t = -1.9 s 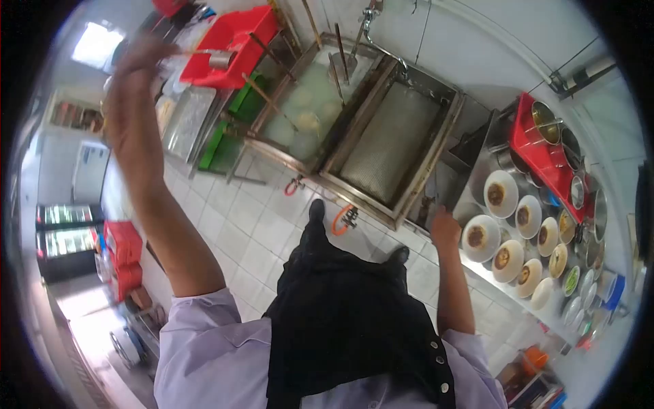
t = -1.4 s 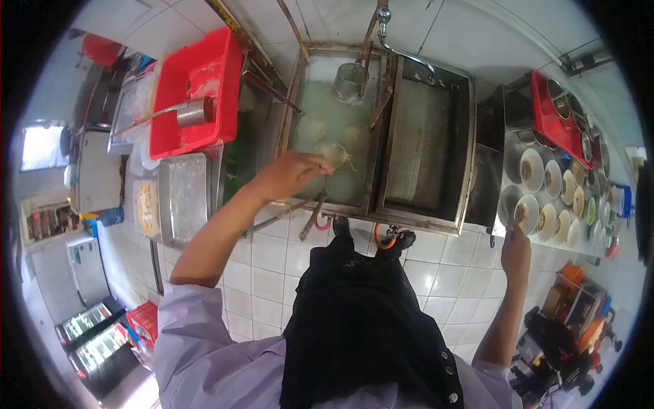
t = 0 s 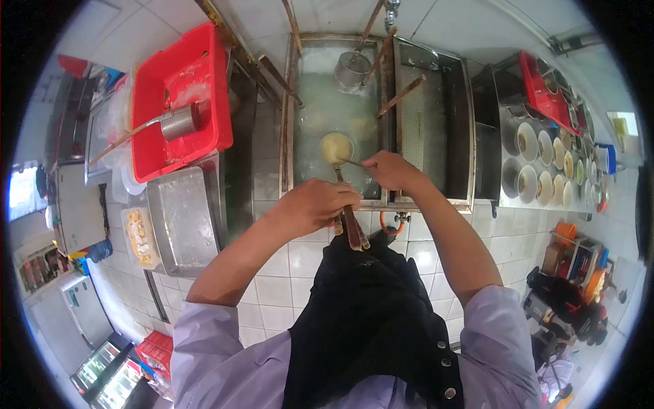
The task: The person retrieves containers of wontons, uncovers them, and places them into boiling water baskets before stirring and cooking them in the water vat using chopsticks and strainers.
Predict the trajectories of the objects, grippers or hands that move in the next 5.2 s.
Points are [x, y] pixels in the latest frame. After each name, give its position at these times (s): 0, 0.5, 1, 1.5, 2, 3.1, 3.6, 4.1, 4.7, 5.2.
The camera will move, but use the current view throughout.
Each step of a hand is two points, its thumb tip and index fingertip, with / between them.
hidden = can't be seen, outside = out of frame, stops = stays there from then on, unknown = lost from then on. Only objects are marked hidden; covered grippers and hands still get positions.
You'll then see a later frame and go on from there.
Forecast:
long-handled metal noodle strainer: [336, 148] [353, 148] [410, 149] [363, 155] [343, 150] [351, 140] [342, 149] [353, 156] [377, 161] [561, 164]
metal tongs: [356, 164] [494, 187] [475, 186] [474, 179] stops
left hand: [340, 213]/[353, 205] [336, 169]/[343, 179] [439, 267]/[446, 273] [422, 274]/[423, 273] [377, 295]/[377, 286] [295, 271]/[294, 269] [308, 281]/[310, 277] outside [509, 351]/[529, 343] [510, 265]/[515, 257]
right hand: [374, 165]/[368, 162] [506, 221]/[505, 215] [493, 208]/[497, 198] [414, 237]/[392, 245] [395, 226]/[383, 231] [382, 231]/[370, 237] [393, 223]/[379, 232] [407, 221]/[395, 231] [461, 240]/[451, 253] [539, 203]/[539, 199]

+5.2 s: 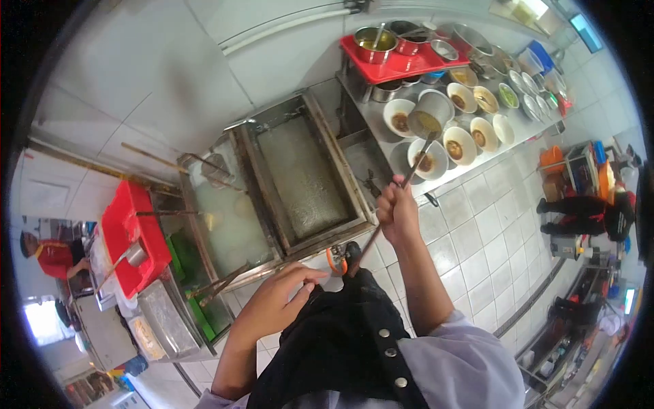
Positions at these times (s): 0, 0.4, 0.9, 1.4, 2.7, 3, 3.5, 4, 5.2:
long-handled metal noodle strainer: [431, 112] [486, 113] [485, 93] [501, 94] [133, 216] [133, 223] stops
pair of wooden-handled noodle strainers: hidden hidden hidden hidden [195, 265] [214, 260] [217, 258] [224, 259] [248, 255]
left hand: [312, 286]/[324, 275] [334, 270]/[340, 262] [343, 245]/[348, 236] [329, 219]/[333, 212] [203, 319]/[179, 296] [233, 291]/[227, 279] [214, 301]/[212, 290] [216, 296]/[214, 286] [192, 238]/[194, 226]
right hand: [395, 183]/[393, 179] [453, 116]/[454, 119] [436, 100]/[445, 102] [458, 90]/[457, 93] [104, 225]/[107, 232] [203, 164]/[206, 169] [228, 128]/[225, 115] [186, 121]/[189, 113] [199, 112]/[185, 110]

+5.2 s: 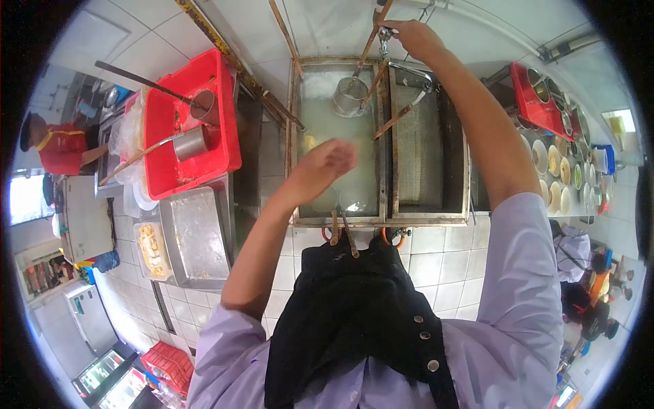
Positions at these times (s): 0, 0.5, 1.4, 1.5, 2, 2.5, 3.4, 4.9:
long-handled metal noodle strainer: [362, 149] [365, 154] [370, 162] [370, 162] [365, 163] [359, 153] [343, 148] [365, 141]
metal tongs: hidden hidden [471, 196] [470, 194] [481, 186] [493, 202] [391, 159] [483, 195]
left hand: [353, 166]/[353, 151] [396, 137]/[396, 136] [379, 153]/[373, 155] [381, 159]/[374, 161] [372, 171]/[369, 169] [360, 204]/[368, 196] [340, 210]/[358, 203] [385, 257]/[401, 240]
right hand: [398, 34]/[381, 20] [449, 91]/[451, 78] [484, 201]/[487, 200] [479, 196]/[481, 198] [495, 200]/[497, 195] [506, 206]/[495, 195] [388, 150]/[379, 151] [366, 188]/[368, 204]

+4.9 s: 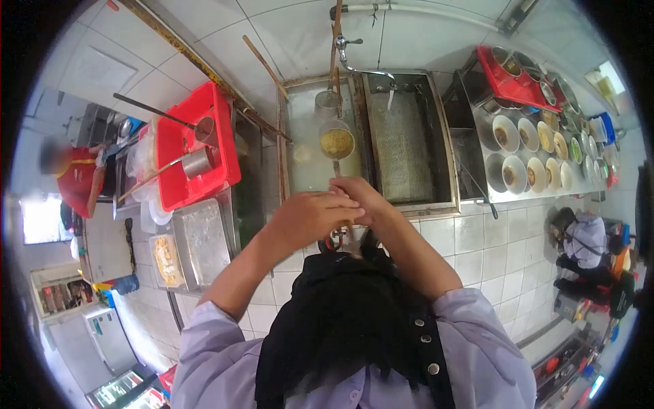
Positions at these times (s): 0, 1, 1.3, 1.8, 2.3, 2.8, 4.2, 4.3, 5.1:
long-handled metal noodle strainer: [336, 141] [343, 145] [338, 152] [366, 150] [542, 139] [538, 137] [188, 183] [188, 181] [204, 161]
long-handled metal noodle strainer: [302, 152] [302, 163] [308, 175] [308, 177] [309, 176] [310, 177] [301, 175] [302, 174] [312, 147]
left hand: [346, 229]/[357, 211] [261, 157]/[263, 154] [274, 178]/[272, 178] [287, 176]/[283, 174] [291, 178]/[288, 176] [293, 183]/[289, 180] [269, 233]/[276, 222] [268, 235]/[275, 224] [321, 221]/[327, 209]
right hand: [334, 177]/[335, 190] [347, 201]/[341, 205] [352, 204]/[345, 207] [403, 207]/[396, 208] [517, 148]/[518, 147] [518, 138]/[525, 142] [182, 173]/[188, 183] [179, 169]/[186, 180] [305, 182]/[307, 202]

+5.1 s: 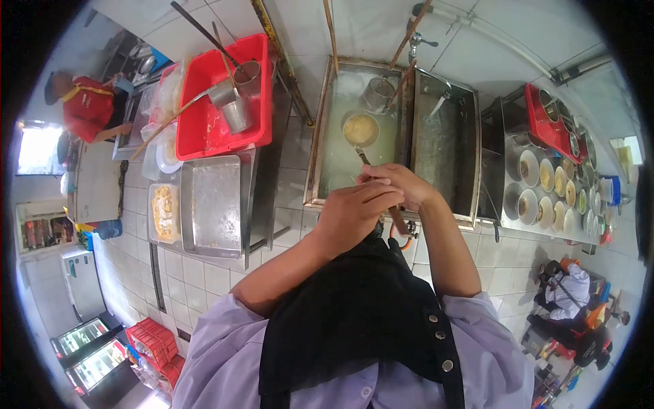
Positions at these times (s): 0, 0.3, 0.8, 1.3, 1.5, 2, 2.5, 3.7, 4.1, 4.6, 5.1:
long-handled metal noodle strainer: [360, 129] [362, 136] [372, 132] [376, 109] [378, 85] [375, 117] [368, 122] [374, 119] [362, 123] [522, 151] [590, 218]
left hand: [385, 209]/[397, 198] [445, 257]/[457, 243] [326, 278]/[327, 282] [313, 295]/[309, 291] [306, 282]/[306, 274] [290, 267]/[289, 262] [110, 338]/[85, 315] [265, 398]/[261, 376] [375, 303]/[371, 305] [319, 276]/[317, 275] [341, 283]/[337, 283]
right hand: [369, 164]/[362, 184] [389, 174]/[389, 185] [404, 180]/[402, 189] [426, 181]/[416, 191] [426, 179]/[415, 187] [391, 191]/[379, 199] [376, 204]/[364, 205] [393, 196]/[382, 198] [400, 190]/[388, 195] [556, 269]/[540, 265] [579, 249]/[575, 245]

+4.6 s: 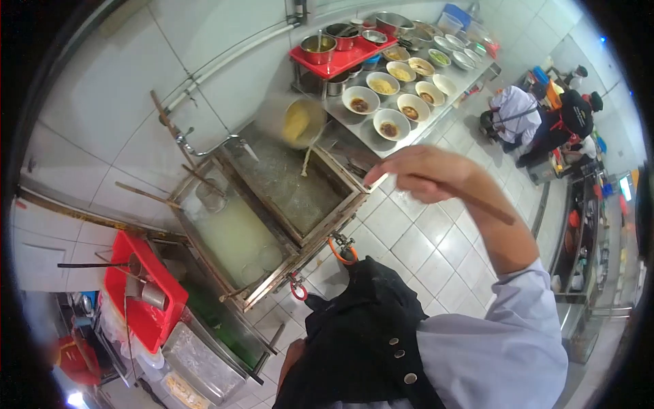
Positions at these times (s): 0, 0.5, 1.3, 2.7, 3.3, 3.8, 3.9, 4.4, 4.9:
long-handled metal noodle strainer: [293, 121] [440, 61] [436, 83] [150, 316] [149, 307] stops
left hand: [307, 343]/[307, 344] [328, 333]/[327, 335] [346, 331]/[342, 333] [275, 351]/[273, 347] [276, 279]/[271, 282] [298, 301]/[293, 308] [305, 302]/[298, 307] [300, 321]/[292, 309] [285, 344]/[289, 335]
right hand: [391, 166]/[374, 185] [456, 93]/[450, 95] [437, 116]/[438, 115] [135, 317]/[143, 324] [292, 270]/[302, 282] [268, 290]/[271, 302] [271, 295]/[276, 302] [273, 303]/[280, 310] [271, 314]/[274, 322]

